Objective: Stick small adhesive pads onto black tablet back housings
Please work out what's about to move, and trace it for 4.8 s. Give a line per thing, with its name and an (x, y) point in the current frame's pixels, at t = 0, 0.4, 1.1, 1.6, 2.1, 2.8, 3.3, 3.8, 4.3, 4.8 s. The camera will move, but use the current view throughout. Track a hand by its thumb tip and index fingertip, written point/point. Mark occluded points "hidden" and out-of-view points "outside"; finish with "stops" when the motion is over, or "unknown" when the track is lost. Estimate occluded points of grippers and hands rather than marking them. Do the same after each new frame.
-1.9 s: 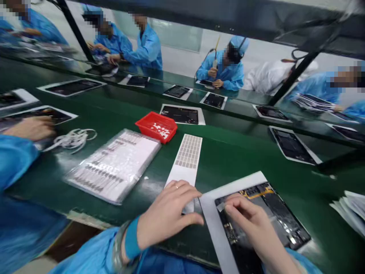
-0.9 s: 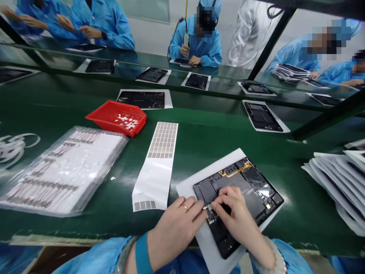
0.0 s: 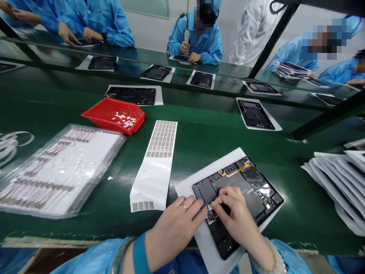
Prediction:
black tablet back housing on white sheet: (238, 205) (238, 205) (240, 206) (241, 203) (241, 203) (235, 194) (201, 183) stops
small wired component: hidden hidden hidden hidden hidden hidden hidden (72, 123) (61, 170) (68, 170)
left hand: (199, 216)/(206, 210) (200, 219)/(211, 207) (206, 213)/(208, 209) (210, 221)/(211, 213) (210, 220)/(211, 207) (199, 220)/(207, 216) (83, 139)/(80, 137) (79, 129)/(79, 128) (65, 176)/(75, 166) (53, 177)/(76, 171)
right hand: (214, 202)/(214, 211) (214, 202)/(214, 210) (230, 193)/(227, 187) (226, 195)/(224, 191) (227, 195)/(224, 191) (227, 199)/(224, 193) unknown

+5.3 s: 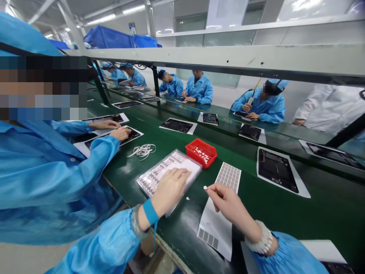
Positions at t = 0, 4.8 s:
black tablet back housing on white sheet: (277, 169) (253, 149)
right hand: (206, 189)/(208, 199) (267, 147)/(267, 145)

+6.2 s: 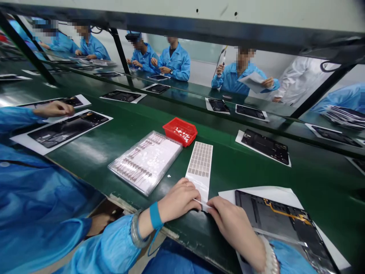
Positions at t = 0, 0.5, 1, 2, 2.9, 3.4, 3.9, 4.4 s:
small grey adhesive pad: hidden hidden (246, 209) (262, 223) (253, 224) (251, 221) stops
left hand: (203, 206)/(198, 205) (209, 210)/(201, 206) (240, 217)/(237, 213) (256, 224)/(252, 232) (254, 254)/(251, 255) (240, 228)/(244, 226) (240, 228)/(244, 226) (238, 226)/(241, 225)
right hand: (211, 209)/(208, 210) (209, 204)/(208, 209) (253, 208)/(252, 219) (272, 223)/(266, 236) (255, 223)/(256, 231) (255, 220)/(254, 230) stops

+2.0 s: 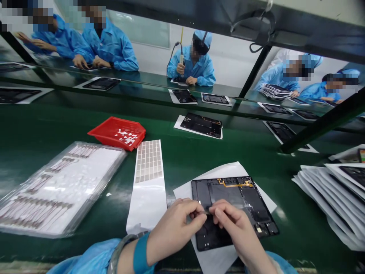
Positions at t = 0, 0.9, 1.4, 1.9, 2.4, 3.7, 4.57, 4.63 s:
left hand: (203, 214)/(200, 225) (206, 242)/(204, 245) (194, 222)/(198, 218) (194, 222)/(199, 217) (192, 220)/(197, 217) (198, 219)/(203, 211) (201, 220)/(204, 212) (201, 221)/(204, 212)
right hand: (215, 208)/(213, 222) (208, 209)/(210, 217) (208, 207)/(208, 216) (208, 207)/(207, 216) (208, 207)/(207, 215) (226, 198)/(223, 197) (222, 201)/(220, 203) (222, 201)/(220, 203)

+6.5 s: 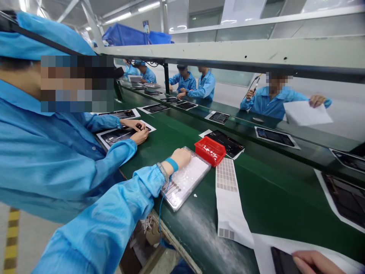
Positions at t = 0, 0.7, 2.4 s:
small wired component: hidden (203, 174) outside
left hand: (193, 160)/(191, 156) (201, 177)/(200, 181) unknown

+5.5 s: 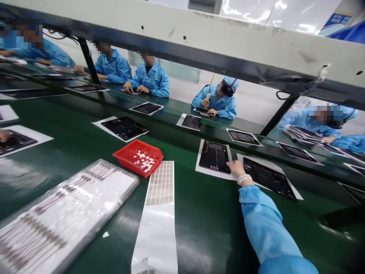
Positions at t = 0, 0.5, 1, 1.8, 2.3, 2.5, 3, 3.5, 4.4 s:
black tablet back housing on white sheet: (216, 157) (228, 191) outside stops
white sheet of grey adhesive pads: (158, 217) (160, 217) (165, 217) (161, 212) (159, 213) (159, 213) (157, 231) (156, 228) (156, 228)

